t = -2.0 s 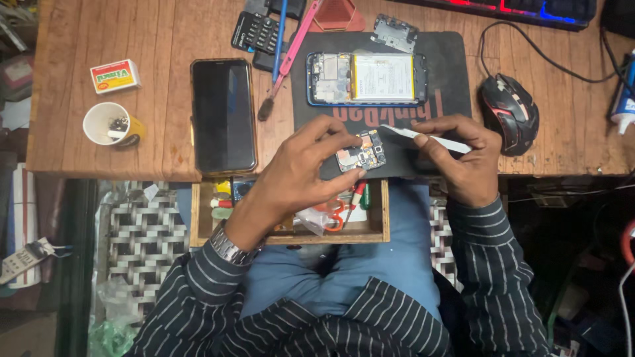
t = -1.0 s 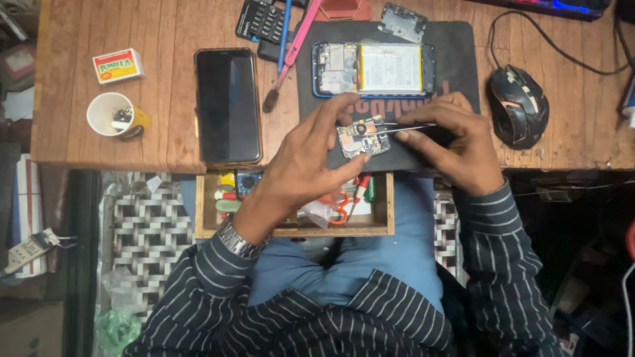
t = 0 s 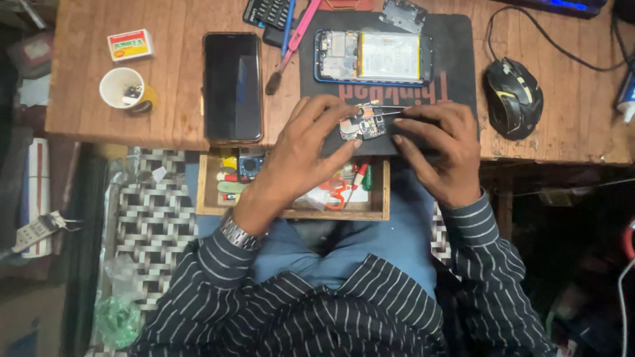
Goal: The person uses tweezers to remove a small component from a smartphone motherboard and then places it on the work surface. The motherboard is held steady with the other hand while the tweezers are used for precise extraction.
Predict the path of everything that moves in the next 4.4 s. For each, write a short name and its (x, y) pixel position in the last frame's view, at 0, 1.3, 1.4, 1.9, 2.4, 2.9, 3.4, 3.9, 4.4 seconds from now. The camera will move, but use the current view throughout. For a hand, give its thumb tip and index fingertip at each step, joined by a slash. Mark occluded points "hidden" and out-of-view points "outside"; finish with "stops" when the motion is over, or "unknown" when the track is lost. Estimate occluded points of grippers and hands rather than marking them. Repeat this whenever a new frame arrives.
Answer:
smartphone motherboard: (362, 121) (363, 131) (364, 133) (365, 154) (389, 181) (376, 160) (394, 168) (402, 195) (402, 180)
curved metal tweezers: (395, 110) (401, 115) (400, 118) (397, 135) (428, 161) (413, 138) (416, 132) (423, 159) (422, 143)
left hand: (355, 145)/(354, 111) (360, 154)/(357, 128) (361, 157)/(358, 130) (359, 182)/(352, 152) (379, 202)/(371, 193) (372, 182)/(368, 149) (385, 186)/(390, 154) (382, 214)/(395, 187) (388, 195)/(397, 171)
right hand: (399, 138)/(399, 121) (399, 147)/(392, 131) (400, 151)/(391, 134) (400, 172)/(393, 146) (425, 202)/(417, 175) (410, 177)/(400, 149) (470, 288)/(494, 270) (487, 347)/(505, 346) (501, 303)/(519, 312)

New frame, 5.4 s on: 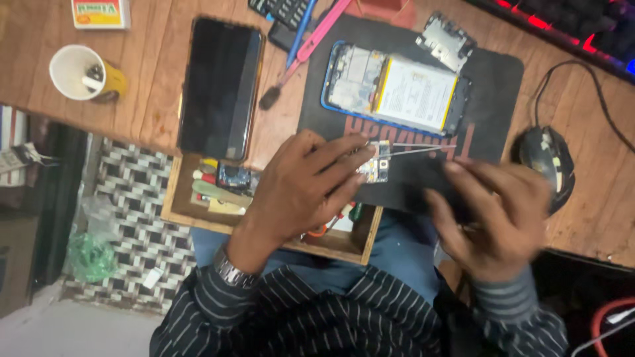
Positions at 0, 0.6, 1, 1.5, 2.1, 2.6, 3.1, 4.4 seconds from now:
smartphone motherboard: (372, 164) (368, 163) (362, 158) (359, 153) (364, 166) (364, 166) (364, 166) (351, 165)
curved metal tweezers: (417, 149) (399, 154) (401, 147) (416, 137) (409, 130) (441, 152) stops
left hand: (361, 181)/(370, 152) (360, 180)/(366, 139) (365, 186)/(356, 115) (362, 168)/(357, 97) (216, 67)/(256, 83) unknown
right hand: (434, 194)/(456, 170) (406, 168)/(402, 142) (403, 155)/(404, 135) (417, 139)/(422, 125) (425, 132)/(432, 117) (291, 243)/(310, 195) (305, 206)/(362, 141) (352, 197)/(353, 142)

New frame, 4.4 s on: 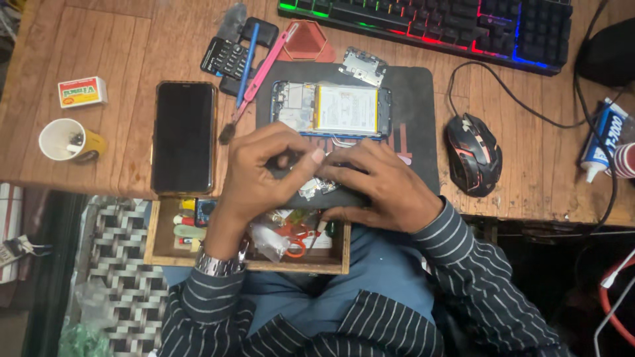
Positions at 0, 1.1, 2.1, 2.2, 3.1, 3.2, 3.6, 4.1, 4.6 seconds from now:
smartphone motherboard: (316, 184) (318, 176) (327, 141) (327, 141) (327, 140) (327, 140) (326, 142) stops
left hand: (319, 153)/(313, 152) (304, 185)/(310, 166) (309, 171)/(297, 122) (309, 170)/(297, 122) (309, 169)/(298, 125) (309, 170)/(297, 126) (309, 170)/(298, 127) (309, 173)/(301, 131) (310, 175)/(301, 131)
right hand: (330, 220)/(318, 168) (336, 190)/(328, 162) (358, 156)/(347, 114) (358, 157)/(346, 111) (354, 165)/(342, 110) (353, 165)/(342, 110) (364, 134)/(351, 104) (362, 132)/(350, 110) (362, 133)/(348, 113)

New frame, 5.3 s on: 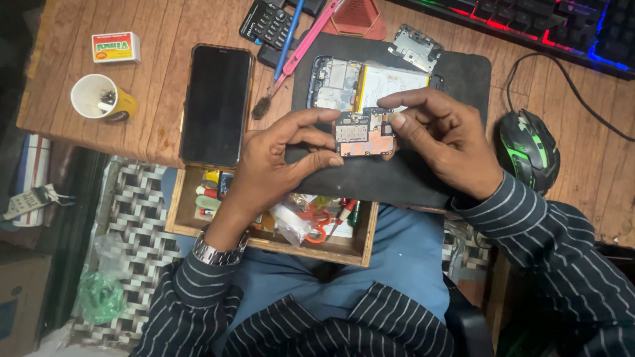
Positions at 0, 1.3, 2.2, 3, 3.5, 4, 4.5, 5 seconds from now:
smartphone motherboard: (365, 133) (361, 135) (352, 170) (349, 173) (349, 174) (354, 167) stops
left hand: (338, 159)/(334, 111) (335, 156)/(331, 113) (330, 180)/(336, 167) (342, 197)/(342, 171) (343, 195)/(348, 167) (349, 189)/(349, 165) stops
right hand: (398, 122)/(385, 102) (382, 150)/(379, 112) (375, 183)/(363, 169) (363, 197)/(350, 170) (366, 194)/(361, 170) (405, 173)/(408, 158) (509, 160)/(543, 140) (504, 157)/(548, 134)

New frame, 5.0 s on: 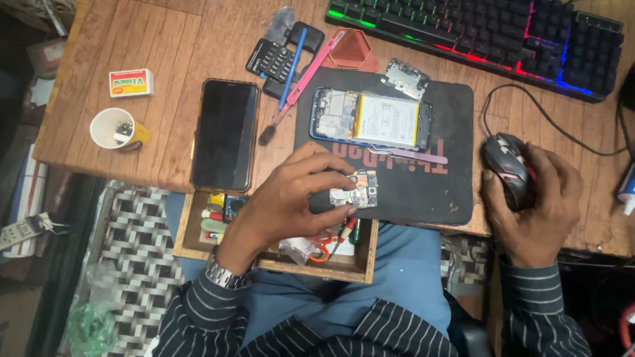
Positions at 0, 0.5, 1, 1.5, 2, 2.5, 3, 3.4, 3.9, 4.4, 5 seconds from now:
curved metal tweezers: (408, 155) (408, 155) (408, 155) (408, 155) (408, 155) (398, 149) (399, 155) (391, 157) (396, 158) stops
left hand: (349, 212)/(350, 188) (347, 211)/(348, 187) (348, 211)/(348, 187) (347, 210)/(348, 187) (350, 209)/(352, 180) (350, 208)/(361, 158) (350, 203)/(360, 150) (355, 208)/(359, 162) (355, 206)/(356, 168) (355, 205)/(364, 159) (351, 202)/(359, 161)
right hand: (491, 173)/(529, 151) (486, 173)/(524, 150) (485, 172)/(526, 150) (484, 176)/(528, 154) (379, 197)/(378, 169) (406, 163)/(406, 144) (399, 162)/(403, 149) (397, 161)/(398, 150) (403, 163)/(398, 149) (386, 177)/(388, 146) (388, 169)/(384, 144)

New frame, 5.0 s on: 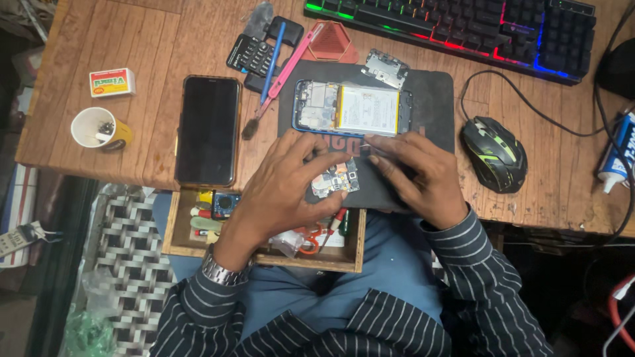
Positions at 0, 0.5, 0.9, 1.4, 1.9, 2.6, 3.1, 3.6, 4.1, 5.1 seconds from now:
left hand: (340, 196)/(346, 154) (340, 196)/(346, 154) (339, 197)/(350, 150) (338, 197)/(349, 149) (340, 196)/(347, 151) (341, 196)/(347, 151) (341, 198)/(343, 139) (341, 198)/(340, 136) (343, 198)/(346, 152) (341, 197)/(347, 152)
right hand: (376, 161)/(371, 137) (377, 161)/(370, 137) (379, 162)/(372, 143) (377, 162)/(371, 143) (377, 163)/(370, 143) (382, 163)/(376, 146) (375, 170)/(375, 148) (374, 165)/(372, 149) (375, 165)/(371, 150) (377, 162)/(376, 146)

